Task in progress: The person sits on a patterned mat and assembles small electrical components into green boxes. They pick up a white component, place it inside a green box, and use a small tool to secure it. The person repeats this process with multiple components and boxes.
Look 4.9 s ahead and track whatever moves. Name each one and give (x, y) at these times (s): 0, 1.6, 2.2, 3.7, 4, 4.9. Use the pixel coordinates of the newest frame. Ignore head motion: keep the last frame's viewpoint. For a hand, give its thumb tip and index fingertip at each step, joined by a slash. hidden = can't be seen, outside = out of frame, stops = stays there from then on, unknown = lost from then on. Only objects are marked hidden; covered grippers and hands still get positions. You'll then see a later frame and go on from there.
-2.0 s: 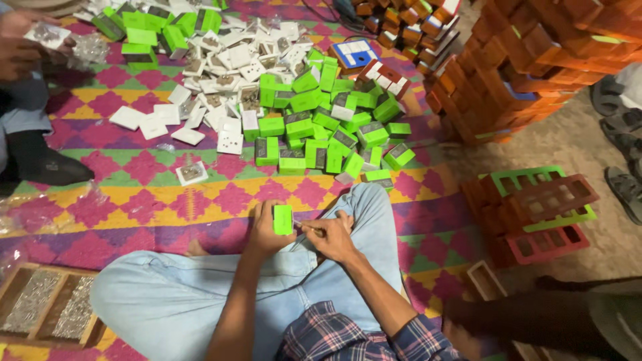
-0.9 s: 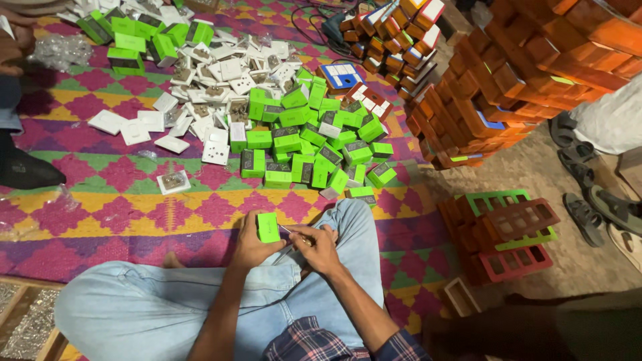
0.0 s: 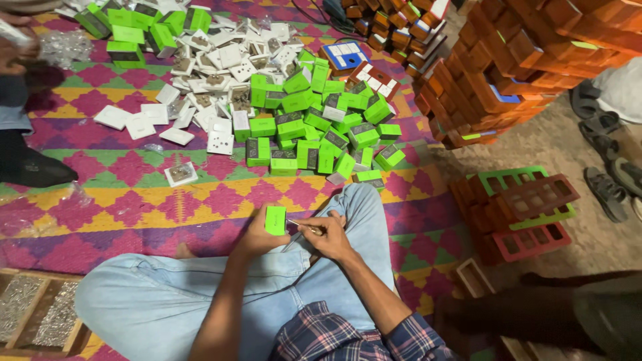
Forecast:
green and black cardboard box: (276, 221) hidden (288, 222) (273, 249) stops
left hand: (288, 235)/(281, 208) (301, 214)/(297, 190) (293, 240)/(287, 205) (285, 238)/(282, 250) (286, 237)/(284, 242) (287, 248)/(286, 240)
right hand: (301, 231)/(297, 224) (314, 227)/(309, 219) (306, 235)/(301, 229) (300, 236)/(299, 232) (301, 235)/(297, 229) (298, 236)/(300, 221)

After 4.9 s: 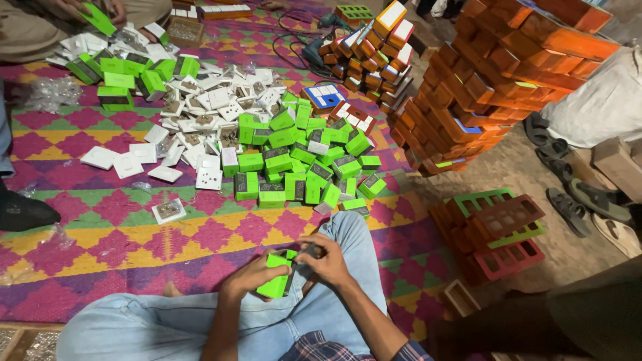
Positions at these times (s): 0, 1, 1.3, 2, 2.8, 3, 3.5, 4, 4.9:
white socket plate in plastic wrap: hidden hidden (287, 275) (283, 273) (278, 273) (281, 272) (281, 268) (283, 267) (302, 247)
left hand: (286, 271)/(283, 264) (294, 275)/(299, 264) (287, 266)/(297, 262) (278, 263)/(275, 263) (268, 279)/(285, 259) (267, 280)/(282, 260) (271, 271)/(279, 257) (278, 265)/(285, 259) (279, 240)/(276, 252)
right hand: (298, 258)/(298, 243) (296, 258)/(299, 252) (293, 266)/(299, 250) (300, 270)/(294, 258) (296, 272)/(301, 264) (301, 266)/(305, 261) (299, 274)/(298, 263) (292, 276)/(294, 266) (316, 239)/(315, 246)

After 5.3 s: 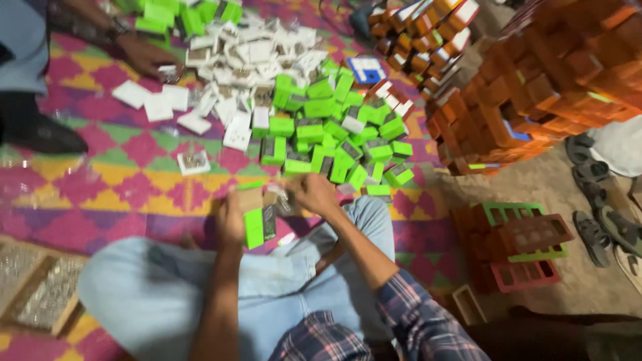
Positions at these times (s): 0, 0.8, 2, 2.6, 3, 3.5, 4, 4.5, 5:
green and black cardboard box: (257, 221) (265, 230) (273, 250) stops
white socket plate in plastic wrap: (280, 197) (213, 130) stops
left hand: (231, 193)/(238, 187) (211, 197)/(233, 195) (218, 200)/(222, 201) stops
right hand: (286, 186)/(296, 188) (281, 217)/(276, 220) (274, 238)/(261, 235) stops

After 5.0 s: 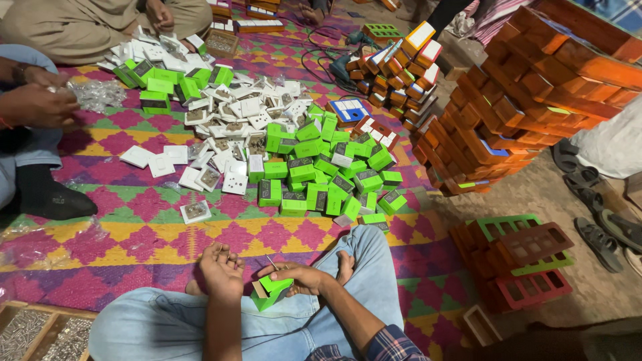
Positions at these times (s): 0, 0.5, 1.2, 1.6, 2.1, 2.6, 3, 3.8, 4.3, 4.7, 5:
green and black cardboard box: (271, 291) (271, 291) (271, 291) (270, 292) (270, 291) (269, 293) (269, 291) (270, 292) (269, 293) (284, 257) (282, 255)
small screwdriver: (275, 266) (274, 266) (274, 266) (274, 266) (273, 266) (273, 267) (273, 266) (273, 267) (273, 267) (297, 240) (299, 240)
right hand: (271, 277)/(260, 276) (271, 277)/(258, 276) (271, 277)/(259, 275) (271, 277)/(258, 276) (270, 277)/(258, 276) (269, 278)/(258, 277) (270, 277)/(258, 276) (270, 277)/(258, 276) (270, 278)/(257, 277) (295, 245)/(285, 250) (291, 241)/(283, 252)

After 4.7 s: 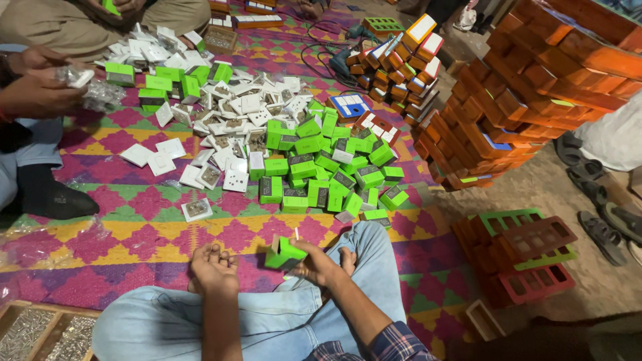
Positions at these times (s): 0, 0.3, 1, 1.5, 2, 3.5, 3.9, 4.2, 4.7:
green and black cardboard box: (318, 195) (318, 195) (318, 195) (318, 195) (318, 195) (315, 186) (323, 201) (316, 213) (336, 213)
small white paper scrap: (289, 284) (289, 284) (289, 284) hidden hidden hidden (291, 268) (282, 256) hidden
left hand: (206, 246)/(209, 248) (211, 244)/(215, 246) (283, 254)/(272, 231) (282, 266)/(272, 251) outside (294, 267)/(296, 256) (292, 257)/(289, 257) (279, 247)/(279, 248) (266, 250)/(248, 227)
right hand: (296, 242)/(286, 248) (292, 238)/(284, 250) (298, 231)/(281, 243) (303, 237)/(293, 245) (293, 234)/(289, 244) (315, 195)/(323, 179) (317, 209)/(330, 193) (312, 223)/(322, 204) (328, 226)/(337, 210)

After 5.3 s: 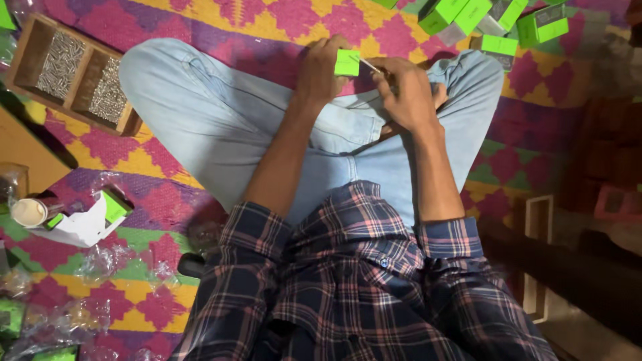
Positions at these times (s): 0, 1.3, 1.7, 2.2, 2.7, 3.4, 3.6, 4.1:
small screwdriver: (373, 68) hidden (358, 78) (371, 72) (393, 62) hidden hidden hidden
green and black cardboard box: (347, 63) (349, 63) (348, 60) (356, 57) (358, 78) (363, 71) (368, 62) (367, 68)
left hand: (347, 75)/(345, 49) (343, 87)/(349, 50) (339, 76)/(340, 38) (349, 75)/(353, 43) (359, 60)/(355, 55) (329, 28)/(342, 29) (328, 36)/(338, 49) (334, 36)/(359, 47)
right hand: (374, 77)/(371, 60) (366, 92)/(355, 82) (366, 97)/(362, 83) (368, 78)/(368, 72) (368, 71)/(376, 64) (372, 83)/(385, 58) (370, 81)/(389, 66) (364, 92)/(386, 69)

